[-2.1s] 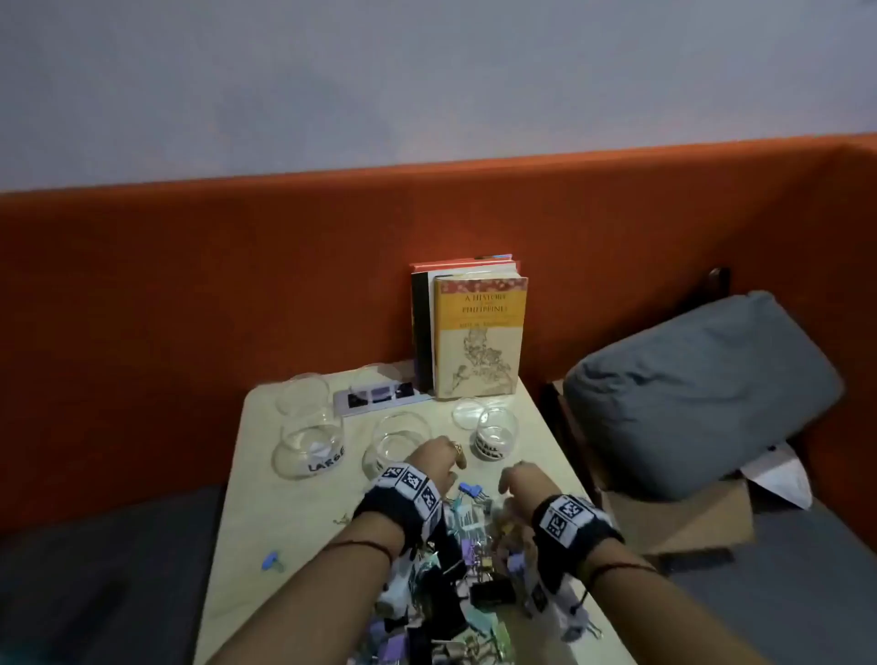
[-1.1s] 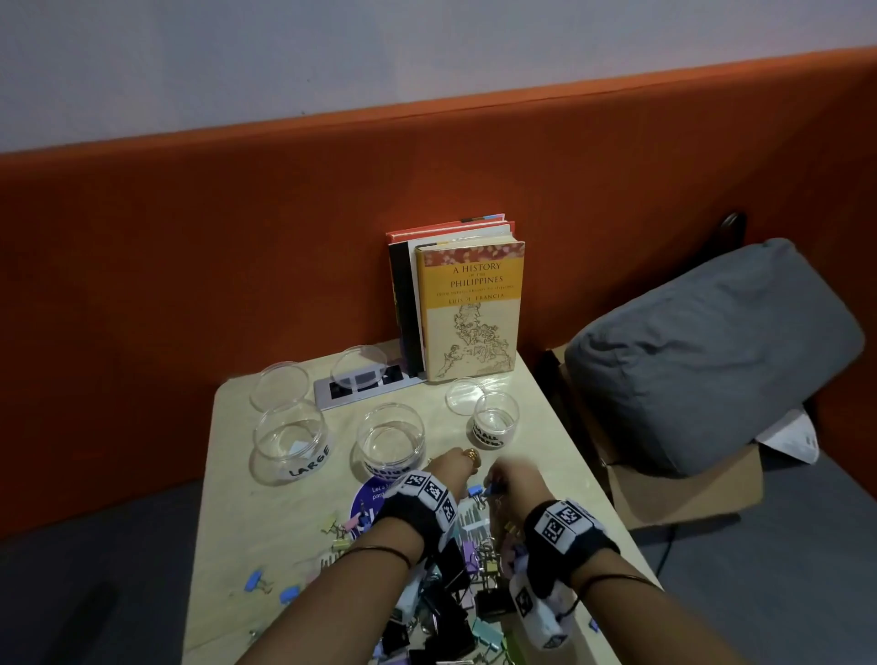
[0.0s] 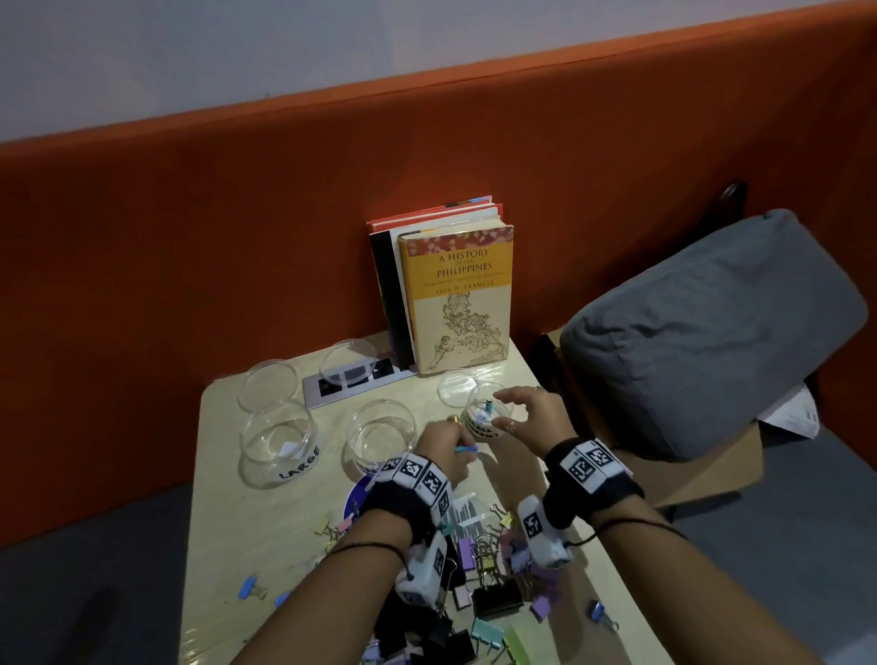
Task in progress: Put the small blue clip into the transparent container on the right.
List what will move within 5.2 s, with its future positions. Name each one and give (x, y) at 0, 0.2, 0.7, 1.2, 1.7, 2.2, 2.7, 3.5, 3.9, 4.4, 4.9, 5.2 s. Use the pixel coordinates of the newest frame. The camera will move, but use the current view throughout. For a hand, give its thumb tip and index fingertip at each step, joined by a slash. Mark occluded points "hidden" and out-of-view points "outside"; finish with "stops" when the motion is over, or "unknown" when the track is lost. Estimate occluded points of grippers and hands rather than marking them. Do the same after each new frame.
small blue binder clip: (466, 448) (480, 400) hidden hidden hidden hidden hidden hidden hidden hidden hidden hidden
small teal binder clip: hidden hidden hidden (467, 449) (467, 449) (467, 449) (467, 449) (467, 449) (467, 449) (491, 405) hidden hidden
small blue binder clip: hidden hidden hidden hidden (493, 482) (493, 482) (493, 482) (493, 482) (498, 465) hidden hidden hidden
left hand: (471, 451)/(470, 445) (487, 397)/(483, 390) (508, 478)/(517, 464) (498, 526)/(498, 504) (485, 517)/(482, 501) (470, 503)/(467, 498) (463, 490)/(458, 491) (461, 446)/(462, 437) (472, 456)/(465, 437) (489, 413)/(482, 389) (410, 505)/(415, 481) (400, 482)/(416, 472)
right hand: (495, 423)/(496, 397) (528, 456)/(522, 436) (543, 527)/(533, 507) (531, 533)/(515, 492) (525, 538)/(514, 521) (513, 397)/(506, 395) (492, 425)/(502, 377) (502, 456)/(503, 449) (498, 464)/(498, 463) (488, 416)/(504, 394) (480, 528)/(463, 517) (485, 551)/(446, 517)

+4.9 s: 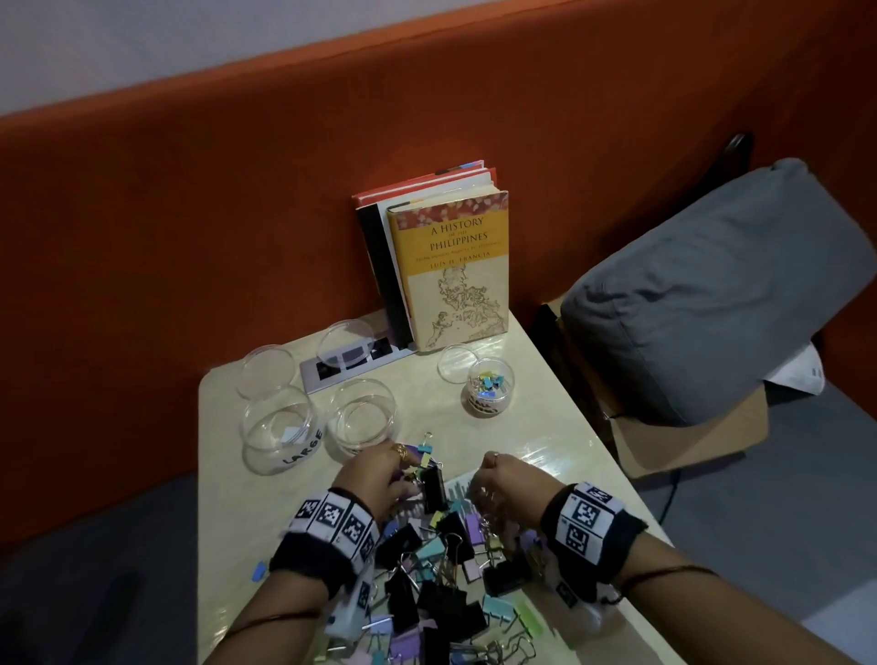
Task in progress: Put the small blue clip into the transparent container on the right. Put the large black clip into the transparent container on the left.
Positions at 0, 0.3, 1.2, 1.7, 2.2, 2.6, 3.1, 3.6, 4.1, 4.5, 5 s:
small clear plastic cup: (489, 387) (489, 387) (489, 387) (489, 387) (489, 387) (489, 387) (495, 388) (483, 389) (457, 398) stops
small teal binder clip: hidden hidden hidden (433, 462) (428, 457) (440, 426) hidden hidden hidden hidden hidden
left hand: (416, 484)/(420, 459) (405, 462)/(420, 451) (424, 461)/(432, 462) (426, 460)/(434, 452) (431, 458)/(434, 444) (439, 429)/(445, 418) (503, 398)/(500, 352) (493, 410)/(479, 331) (460, 421)/(448, 356) (399, 484)/(410, 456) (399, 488)/(392, 469)
right hand: (487, 502)/(470, 492) (493, 524)/(452, 493) (488, 491)/(480, 469) (506, 462)/(494, 462) (478, 468)/(469, 464) (476, 477)/(469, 473) (514, 468)/(500, 470) (497, 364)/(489, 364) (490, 438)/(477, 431) (527, 533)/(492, 516) (507, 519)/(494, 501)

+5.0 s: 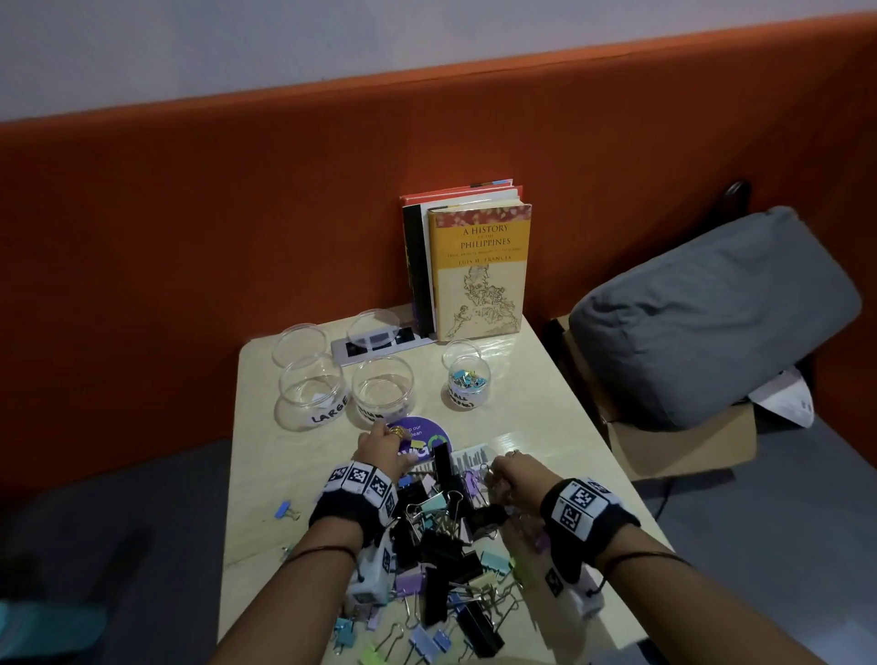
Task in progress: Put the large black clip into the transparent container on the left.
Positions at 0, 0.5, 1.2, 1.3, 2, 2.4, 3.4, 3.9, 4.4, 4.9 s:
large black binder clip: (443, 462) (443, 462) (432, 441) (426, 426) (305, 369) (327, 378) (318, 393) stops
left hand: (412, 452)/(406, 437) (414, 477)/(409, 456) (395, 449)/(398, 454) (392, 437)/(393, 441) (283, 392)/(287, 398) (304, 378)/(304, 380) (330, 413)/(330, 409) (306, 371)/(305, 360) (309, 372)/(305, 367) (395, 484)/(393, 456)
right hand: (507, 486)/(496, 472) (510, 483)/(499, 482) (509, 483)/(505, 467) (506, 479)/(498, 470) (489, 472)/(486, 456) (497, 483)/(489, 475) (402, 388)/(398, 380) (372, 390)/(362, 367) (344, 392)/(330, 386) (439, 466)/(433, 465)

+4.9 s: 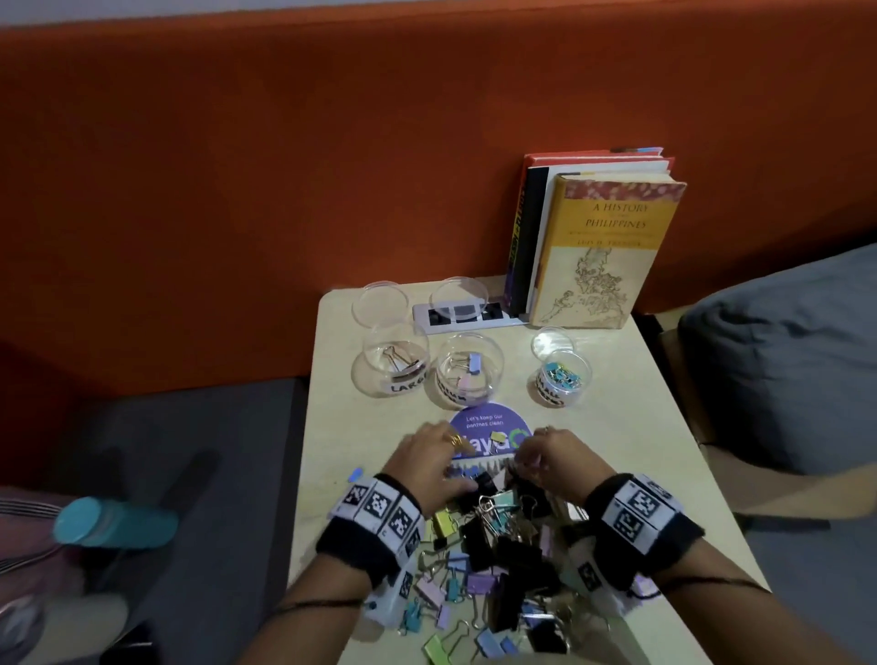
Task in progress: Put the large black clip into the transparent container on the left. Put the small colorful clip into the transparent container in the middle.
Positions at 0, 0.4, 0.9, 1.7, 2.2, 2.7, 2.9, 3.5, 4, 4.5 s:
large black binder clip: hidden (476, 497) (447, 452) (322, 389) (360, 357) (392, 339) (391, 347) (387, 365) stops
large black binder clip: hidden (532, 495) (534, 442) (389, 364) (401, 363) hidden hidden hidden hidden hidden
left hand: (480, 480)/(478, 447) (456, 520)/(489, 471) (455, 482)/(456, 426) (350, 402)/(316, 374) (384, 360)/(347, 350) (388, 347)/(388, 331) (373, 347)/(383, 344) (394, 352)/(405, 345) (432, 470)/(434, 432) (431, 456)/(430, 446)
right hand: (525, 467)/(516, 462) (542, 513)/(510, 474) (534, 466)/(518, 421) (394, 346)/(399, 346) (429, 334)/(402, 319) (432, 359)/(416, 343) (429, 362)/(417, 347) (448, 377)/(424, 360) (452, 480)/(438, 446) (471, 458)/(465, 447)

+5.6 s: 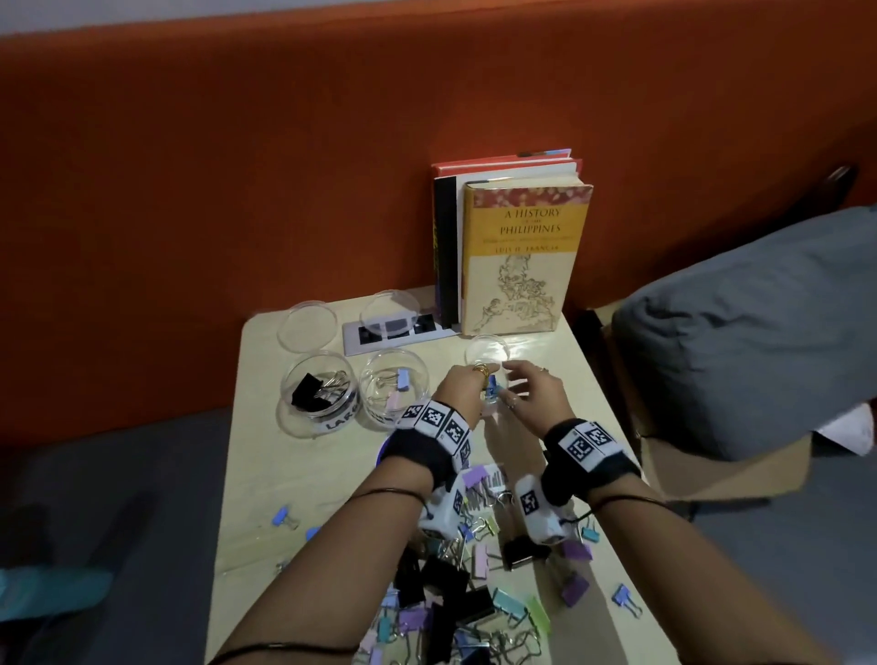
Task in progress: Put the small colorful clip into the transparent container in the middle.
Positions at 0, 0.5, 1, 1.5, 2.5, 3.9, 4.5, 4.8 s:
small clear plastic cup: (491, 391) (452, 387) stops
left hand: (483, 399)/(495, 364) (369, 474)/(379, 452) (343, 551)/(329, 488) (351, 534)/(346, 510) (338, 513)/(327, 491) (440, 383)/(434, 374) (388, 502)/(399, 473) (362, 550)/(381, 503)
right hand: (505, 392)/(504, 365) (453, 460)/(439, 449) (392, 513)/(359, 490) (405, 496)/(396, 483) (406, 471)/(385, 470) (465, 396)/(466, 376) (455, 475)/(427, 455) (438, 503)/(429, 450)

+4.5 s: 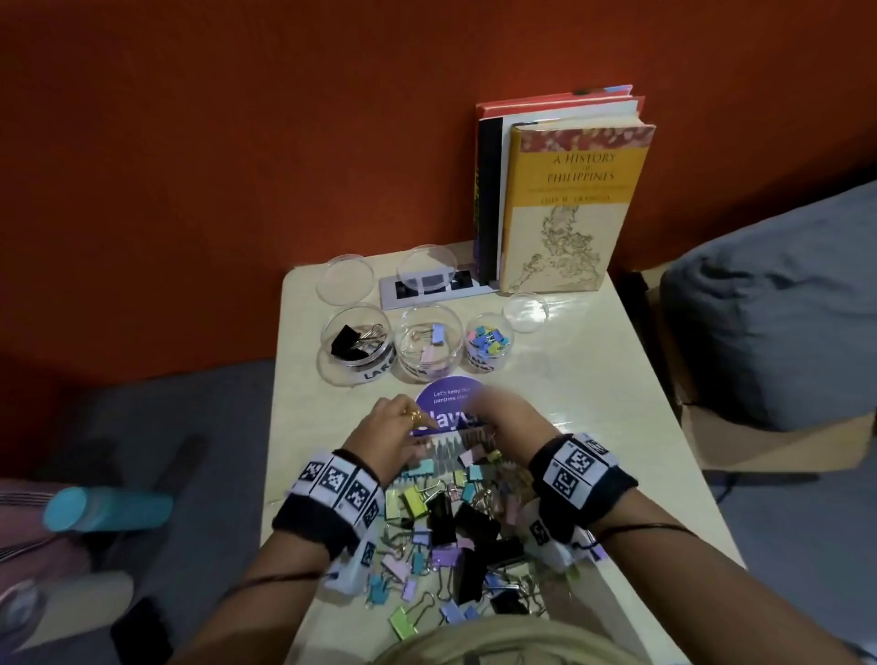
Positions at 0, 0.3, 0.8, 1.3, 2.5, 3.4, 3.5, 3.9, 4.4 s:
purple binder clip: hidden hidden hidden hidden (519, 414) (513, 414) (511, 413) (444, 324) (433, 331)
pale pink binder clip: hidden hidden hidden hidden hidden hidden hidden (414, 419) (437, 333)
left hand: (424, 450)/(435, 424) (398, 493)/(416, 452) (404, 480)/(408, 459) (403, 479)/(400, 465) (503, 336)/(495, 310) (475, 460)/(478, 444) (466, 454)/(477, 433) (418, 432)/(418, 404) (419, 359)/(424, 306)
right hand: (490, 429)/(463, 409) (472, 455)/(464, 405) (504, 442)/(492, 445) (490, 466)/(473, 455) (545, 377)/(536, 372) (507, 414)/(511, 403) (503, 410)/(511, 403) (442, 333)/(447, 321) (492, 399)/(488, 395)

